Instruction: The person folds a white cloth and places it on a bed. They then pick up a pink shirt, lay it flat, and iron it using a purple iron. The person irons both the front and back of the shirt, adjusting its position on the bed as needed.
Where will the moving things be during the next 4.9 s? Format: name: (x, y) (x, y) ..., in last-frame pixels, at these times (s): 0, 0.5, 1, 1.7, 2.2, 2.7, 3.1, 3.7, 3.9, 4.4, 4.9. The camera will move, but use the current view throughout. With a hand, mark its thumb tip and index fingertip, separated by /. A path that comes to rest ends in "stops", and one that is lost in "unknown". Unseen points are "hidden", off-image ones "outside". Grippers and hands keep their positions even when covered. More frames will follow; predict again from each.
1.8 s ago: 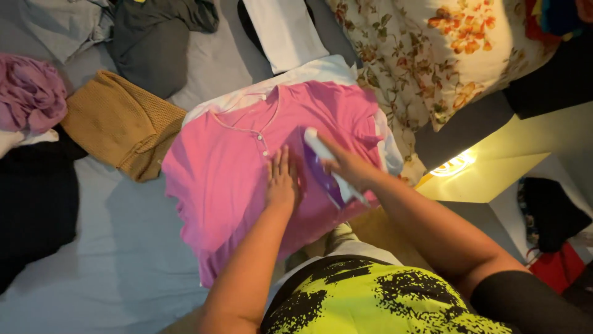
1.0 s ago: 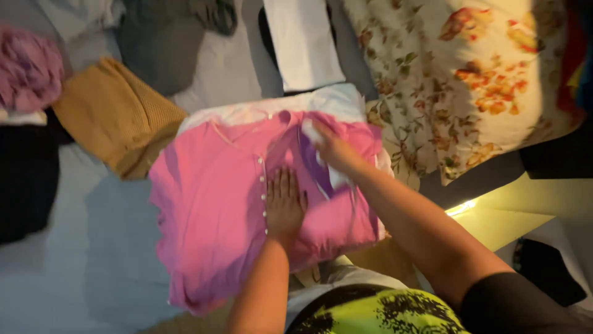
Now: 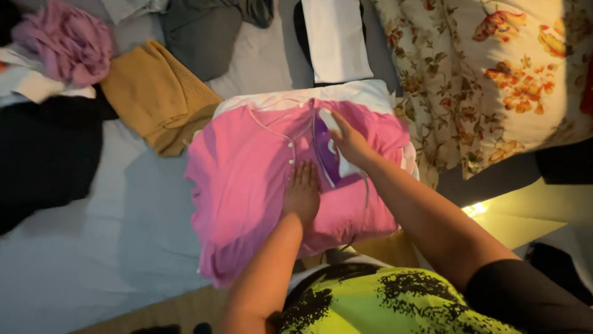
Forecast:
purple and white iron: (331, 148) (323, 174) (319, 181) (344, 192) (389, 198) (388, 210) (425, 219) (435, 217) (419, 190) (413, 169) (418, 160)
pink buttoned shirt: (283, 181) (283, 181) (283, 181) (283, 181) (283, 181) (283, 181) (297, 185) (342, 185) (336, 180) (322, 175) (327, 173)
left hand: (316, 191)/(312, 166) (307, 199)/(292, 173) (300, 201)/(293, 177) (311, 203)/(311, 184) (334, 213)/(339, 190) (336, 179)/(337, 175) (392, 147)/(387, 144) (397, 142)/(405, 131) (379, 125)/(374, 108) (366, 114)/(369, 113) (348, 115)/(349, 104)
right hand: (330, 137)/(330, 116) (323, 164)/(320, 141) (318, 170)/(317, 147) (335, 183)/(341, 158) (389, 196)/(390, 168) (392, 213)/(391, 184) (411, 225)/(413, 189) (428, 225)/(435, 192) (411, 205)/(416, 173) (405, 168)/(408, 144) (419, 163)/(417, 138)

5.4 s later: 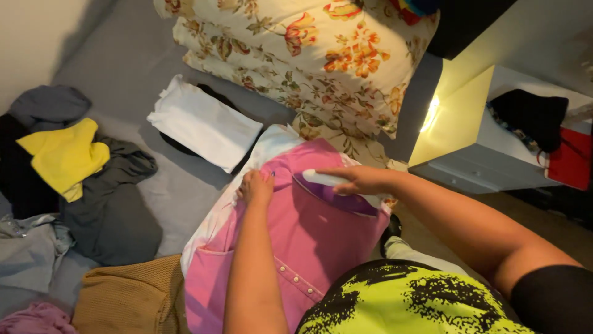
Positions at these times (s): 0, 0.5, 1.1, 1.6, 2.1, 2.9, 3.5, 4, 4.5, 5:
purple and white iron: (335, 190) (320, 181) (302, 195) (333, 225) (335, 213) (328, 245) (312, 241) (309, 248) (271, 220) (287, 238)
pink buttoned shirt: (283, 243) (277, 273) stops
left hand: (265, 173)/(262, 177) (276, 189)/(263, 174) (293, 222)/(272, 211) (292, 226)/(274, 212) (301, 239)/(279, 224) (302, 262)/(292, 243) (295, 261)/(279, 246) (287, 257)/(280, 251) (303, 256)/(282, 241) (303, 255)/(281, 242)
right hand: (334, 194)/(315, 174) (316, 183)/(301, 158) (287, 196)/(276, 170) (330, 230)/(309, 204) (335, 217)/(320, 190) (327, 253)/(307, 224) (310, 248)/(298, 217) (310, 254)/(294, 221) (265, 225)/(253, 198) (281, 237)/(265, 212)

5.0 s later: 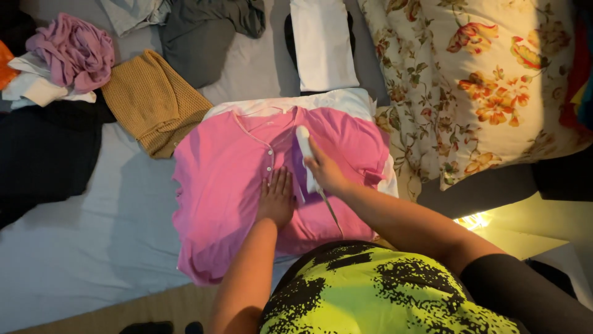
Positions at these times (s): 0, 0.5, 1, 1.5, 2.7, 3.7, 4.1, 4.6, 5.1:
purple and white iron: (305, 165) (308, 187) (300, 195) (298, 202) (297, 190) (297, 180) (300, 185) (302, 187) (300, 192)
left hand: (294, 197)/(288, 174) (280, 194)/(271, 170) (271, 191)/(266, 167) (270, 206)/(263, 185) (273, 208)/(271, 183) (274, 203)/(273, 179) (275, 202)/(274, 178) (276, 202)/(276, 179) (275, 207)/(275, 182)
right hand: (303, 159)/(308, 134) (316, 193)/(309, 168) (306, 203)/(300, 173) (298, 202)/(298, 177) (298, 191)/(302, 166) (297, 182)/(300, 157) (302, 187)/(304, 162) (305, 187)/(307, 164) (296, 192)/(304, 165)

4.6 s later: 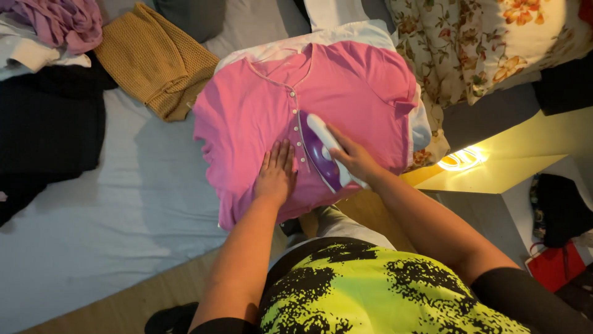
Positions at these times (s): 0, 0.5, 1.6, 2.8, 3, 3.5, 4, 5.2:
purple and white iron: (323, 151) (323, 155) (321, 156) (305, 113) (317, 147) (318, 150) stops
right hand: (327, 151)/(326, 126) (320, 157)/(323, 127) (320, 154)/(320, 128) (302, 112)/(306, 86) (314, 145)/(319, 119) (317, 149)/(321, 126) (320, 144)/(329, 121) (319, 147)/(319, 122)

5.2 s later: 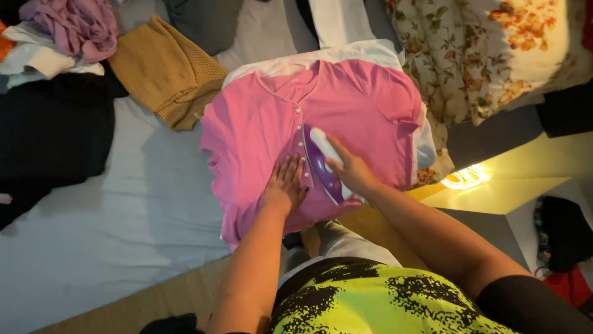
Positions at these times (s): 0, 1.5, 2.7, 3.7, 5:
purple and white iron: (326, 165) (358, 201) (469, 176) (472, 158) (472, 158)
left hand: (306, 189)/(301, 160) (328, 176)/(320, 171) (474, 194)/(466, 157) (459, 203)/(471, 173) (382, 200)/(394, 166)
right hand: (325, 161)/(326, 136) (359, 206)/(363, 184) (457, 198)/(463, 185) (464, 211)/(477, 205) (388, 181)/(386, 184)

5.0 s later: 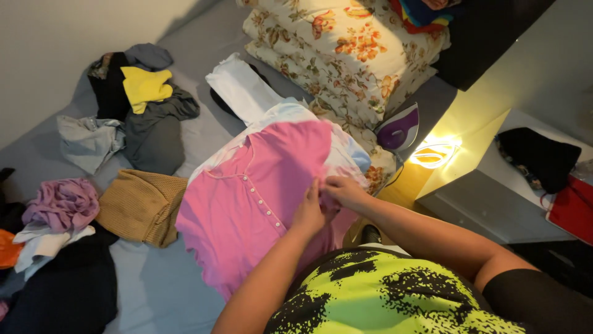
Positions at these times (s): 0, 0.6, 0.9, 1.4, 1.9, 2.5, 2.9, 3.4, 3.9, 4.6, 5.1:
pink buttoned shirt: (261, 202) (280, 206) (250, 169) (232, 164) (288, 181) (274, 219) (244, 211) (242, 216) (240, 222) (239, 217) (262, 202)
left hand: (326, 204)/(320, 177) (254, 157)/(240, 136) (276, 158)/(282, 121) (167, 184)/(123, 178) (210, 222)/(185, 196) (151, 265)/(99, 269) (205, 223)/(161, 226) (308, 242)/(301, 222) (323, 235)/(328, 232) (342, 204)/(334, 201) (229, 269)/(214, 281)
right hand: (322, 189)/(325, 193) (335, 168)/(330, 156) (300, 174)/(312, 115) (344, 147)/(330, 140) (378, 138)/(373, 116) (343, 118)/(343, 100) (281, 137)/(290, 111) (307, 181)/(311, 164) (286, 155)/(288, 147) (271, 132)/(269, 116) (211, 257)/(201, 259)

